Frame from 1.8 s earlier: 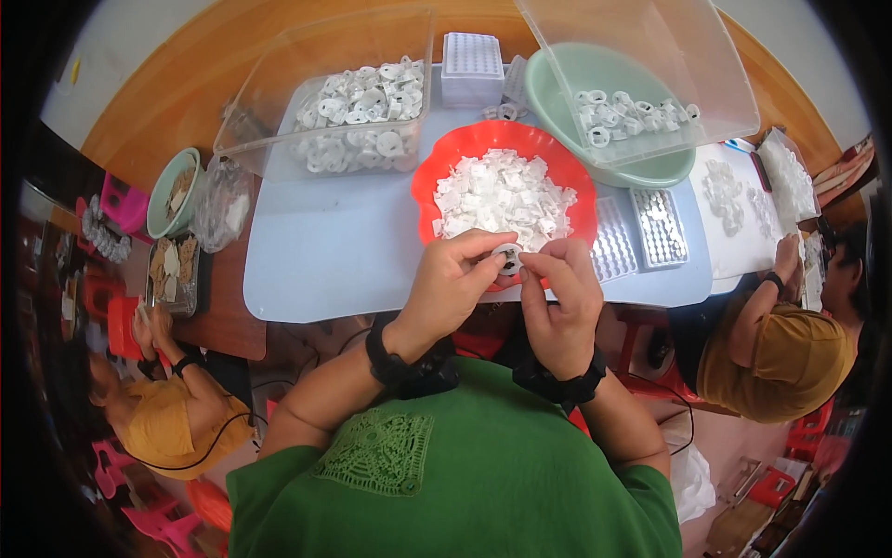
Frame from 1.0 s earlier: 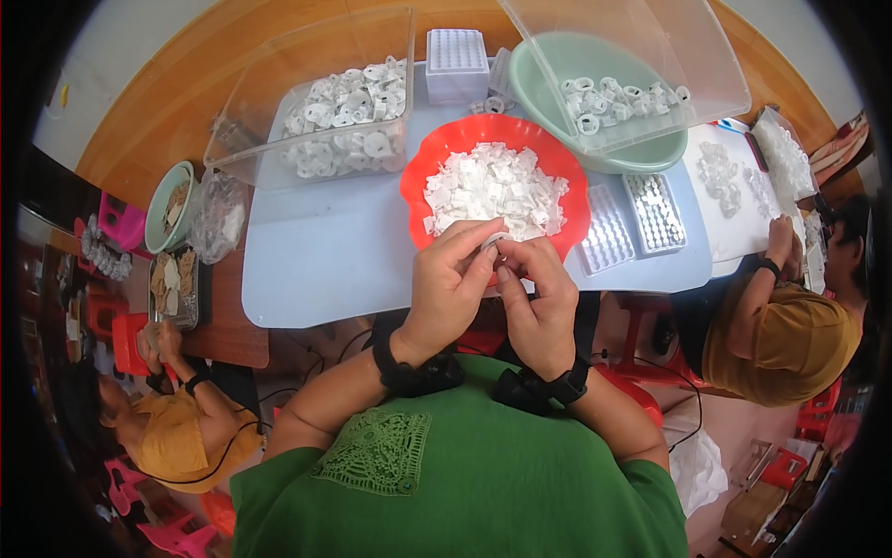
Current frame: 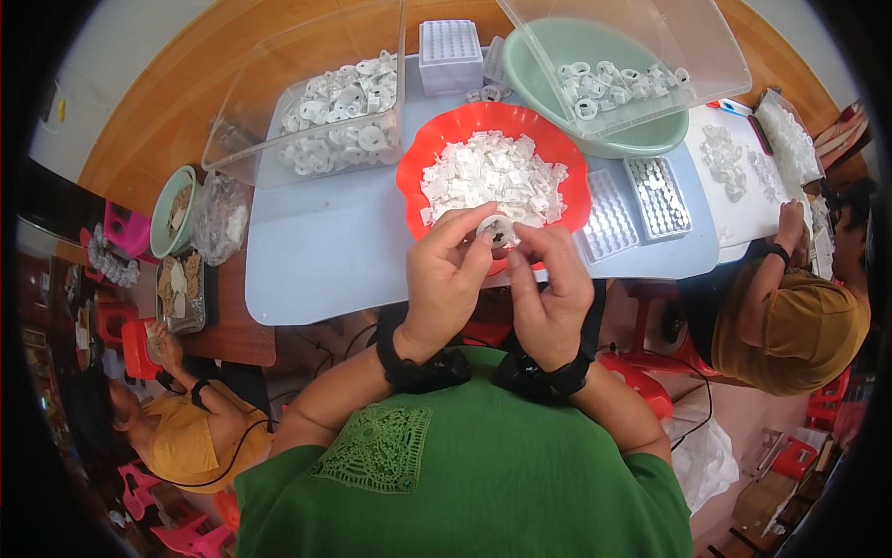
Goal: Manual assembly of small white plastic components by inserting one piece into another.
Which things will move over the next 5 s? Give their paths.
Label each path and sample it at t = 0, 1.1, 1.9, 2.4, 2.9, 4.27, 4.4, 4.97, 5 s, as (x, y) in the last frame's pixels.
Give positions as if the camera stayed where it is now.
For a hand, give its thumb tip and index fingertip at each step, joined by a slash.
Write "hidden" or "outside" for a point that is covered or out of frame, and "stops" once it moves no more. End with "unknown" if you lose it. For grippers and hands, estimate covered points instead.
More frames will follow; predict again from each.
left hand: (488, 235)/(495, 207) (490, 247)/(496, 216) (487, 245)/(495, 222) (485, 250)/(491, 224) (480, 253)/(492, 228) (476, 244)/(490, 221) (475, 248)/(492, 221) (488, 240)/(497, 214) (488, 239)/(497, 214)
right hand: (516, 256)/(516, 229) (504, 251)/(508, 239) (504, 257)/(505, 241) (500, 259)/(500, 241) (498, 258)/(499, 247) (497, 252)/(504, 247) (497, 252)/(506, 248) (501, 246)/(506, 237) (501, 246)/(506, 236)

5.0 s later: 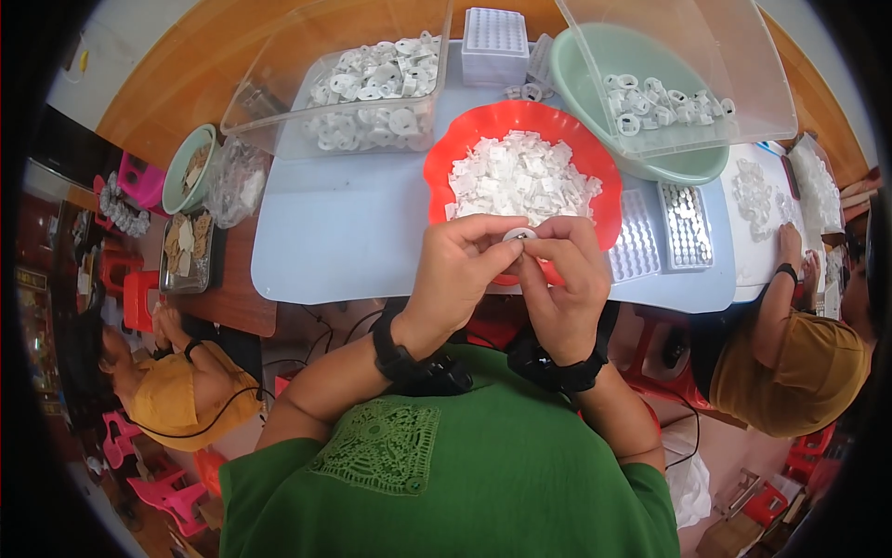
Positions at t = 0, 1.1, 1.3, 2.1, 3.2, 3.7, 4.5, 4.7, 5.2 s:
white round plastic LED housing: (519, 236) (513, 244) (514, 247) (511, 256) (513, 258) (521, 262) (530, 259) (531, 249) (526, 255)
left hand: (512, 247)/(525, 222) (504, 243)/(519, 225) (506, 245)/(521, 230) (501, 256)/(524, 235) (503, 258)/(520, 239) (506, 264)/(528, 245) (516, 266)/(522, 209) (518, 278)/(532, 219) (516, 267)/(535, 234)
right hand: (524, 256)/(531, 247) (517, 258)/(528, 242) (516, 259)/(527, 244) (520, 254)/(529, 247) (516, 260)/(527, 250) (526, 261)/(536, 255) (553, 265)/(556, 264) (555, 257)/(555, 253) (542, 266)/(546, 247)

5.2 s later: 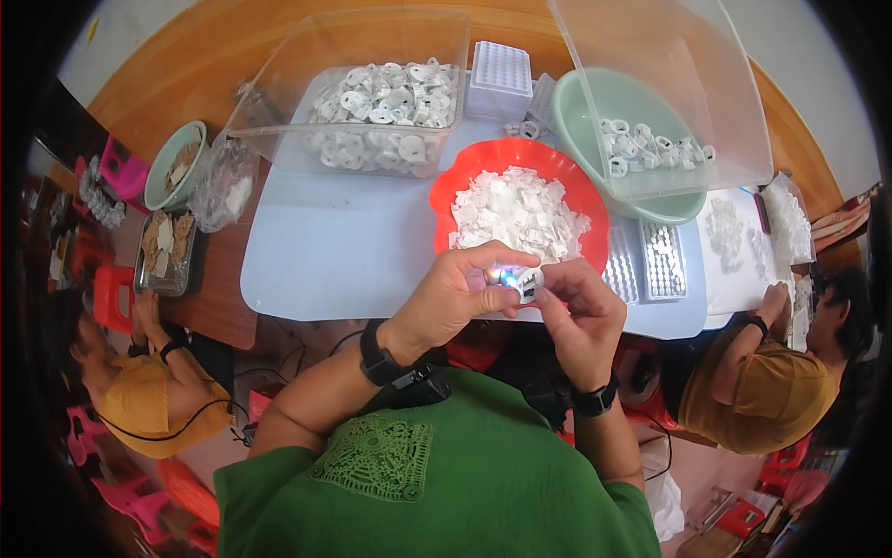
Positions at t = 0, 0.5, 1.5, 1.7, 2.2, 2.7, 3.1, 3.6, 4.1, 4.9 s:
white round plastic LED housing: (527, 283) (528, 284) (528, 282) (529, 285) (530, 292) (537, 295) (526, 281) (431, 225) (445, 238) (514, 264)
left hand: (520, 294)/(535, 264) (528, 310)/(540, 270) (519, 304)/(534, 263) (516, 305)/(533, 267) (526, 318)/(539, 275) (532, 316)/(547, 277) (519, 298)/(535, 253) (413, 233)/(432, 205) (428, 249)/(446, 215) (493, 270)/(516, 241)
right hand: (540, 293)/(544, 277) (542, 299)/(555, 289) (533, 310)/(546, 295) (528, 307)/(542, 296) (536, 312)/(549, 300) (550, 307)/(558, 287) (562, 298)/(573, 277) (546, 257)/(542, 244) (523, 244)/(524, 238) (561, 288)/(559, 262)

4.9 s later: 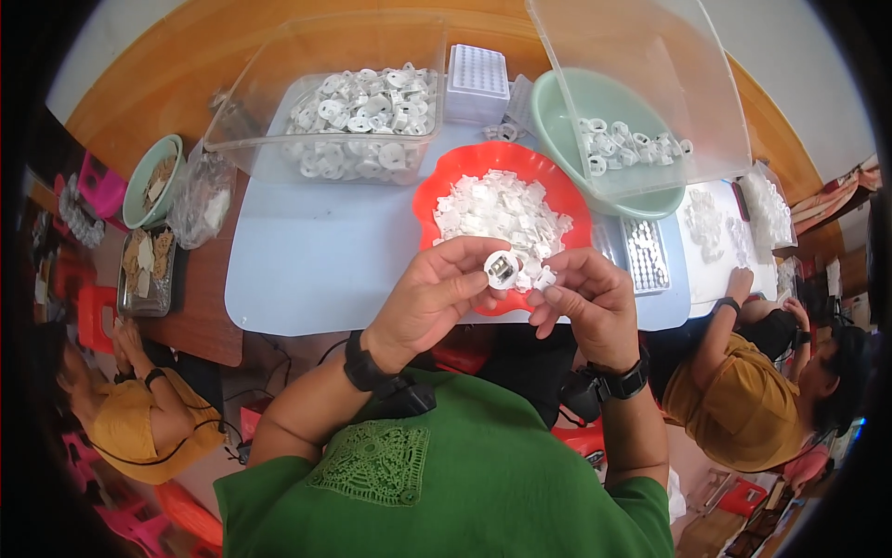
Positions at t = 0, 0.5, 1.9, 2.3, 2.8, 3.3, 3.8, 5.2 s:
white round plastic LED housing: (502, 269) (507, 266) (524, 284) (518, 282) (510, 286) (510, 291) (517, 292) (521, 289)
small white plastic cover: (546, 278) (559, 273) (538, 276) (534, 275) (539, 270) (519, 294) (523, 295) (524, 288)
left hand: (481, 276)/(502, 246) (488, 274)/(508, 245) (519, 307)/(530, 260) (498, 283)/(520, 262) (486, 274)/(516, 263) (491, 281)/(519, 269) (498, 284)/(522, 271) (508, 284)/(527, 273)
right hand: (549, 290)/(546, 265) (572, 270)/(562, 264) (546, 281)/(540, 272) (537, 277)/(536, 272) (545, 280)/(546, 271) (531, 298)/(526, 286) (537, 294)/(535, 288) (531, 290)/(545, 284)

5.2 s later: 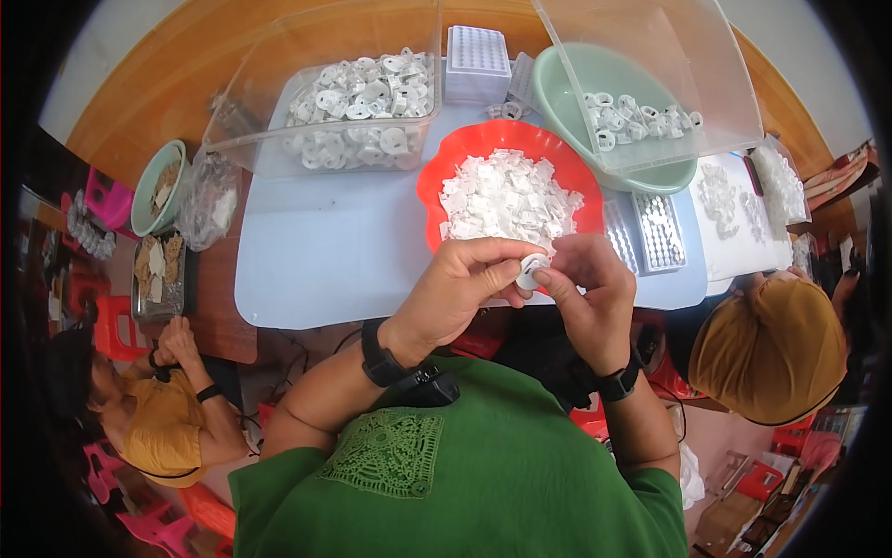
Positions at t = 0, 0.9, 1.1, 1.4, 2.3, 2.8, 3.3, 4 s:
left hand: (518, 265)/(537, 254) (514, 274)/(530, 257) (514, 276)/(531, 261) (509, 256)/(531, 256) (332, 59)/(354, 60) (465, 236)/(474, 219) (477, 237)/(483, 219) (629, 125)/(636, 120)
right hand: (543, 271)/(557, 264) (540, 280)/(551, 281) (540, 282)/(552, 285) (550, 272)/(553, 281) (618, 242)/(621, 252) (665, 255)/(665, 249) (647, 234)/(647, 232) (660, 279)/(666, 278)

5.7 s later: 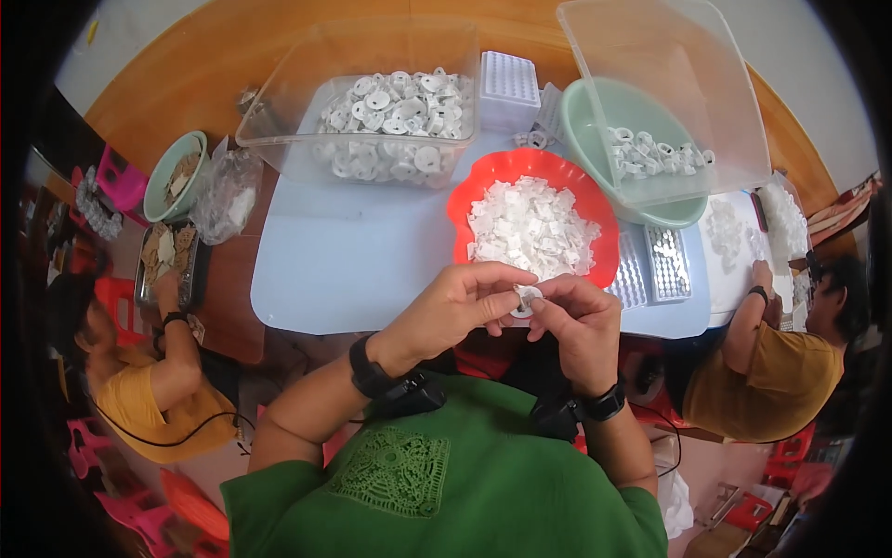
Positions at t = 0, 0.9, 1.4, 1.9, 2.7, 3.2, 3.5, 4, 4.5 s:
white round plastic LED housing: (524, 300) (541, 300) (546, 308) (541, 306) (543, 313) (547, 316) (546, 312) (542, 307) (552, 307)
silver button cell batteries: hidden (563, 303) (571, 309) (566, 315) (549, 314) (549, 315) (549, 312) (543, 305) (552, 307)
left hand: (516, 295)/(535, 280) (534, 296)/(546, 290) (537, 311)/(550, 291) (530, 297)/(546, 296) (531, 295)/(550, 301) (542, 298)/(556, 303) (543, 298)/(556, 299) (535, 290)/(549, 296) (537, 285)/(555, 295)
right hand: (534, 301)/(530, 293) (565, 310)/(565, 294) (573, 316)/(576, 300) (571, 316)/(569, 303) (562, 319)/(565, 312) (562, 316)/(569, 315) (561, 309)/(571, 311) (566, 319)/(561, 306) (598, 322)/(601, 311)

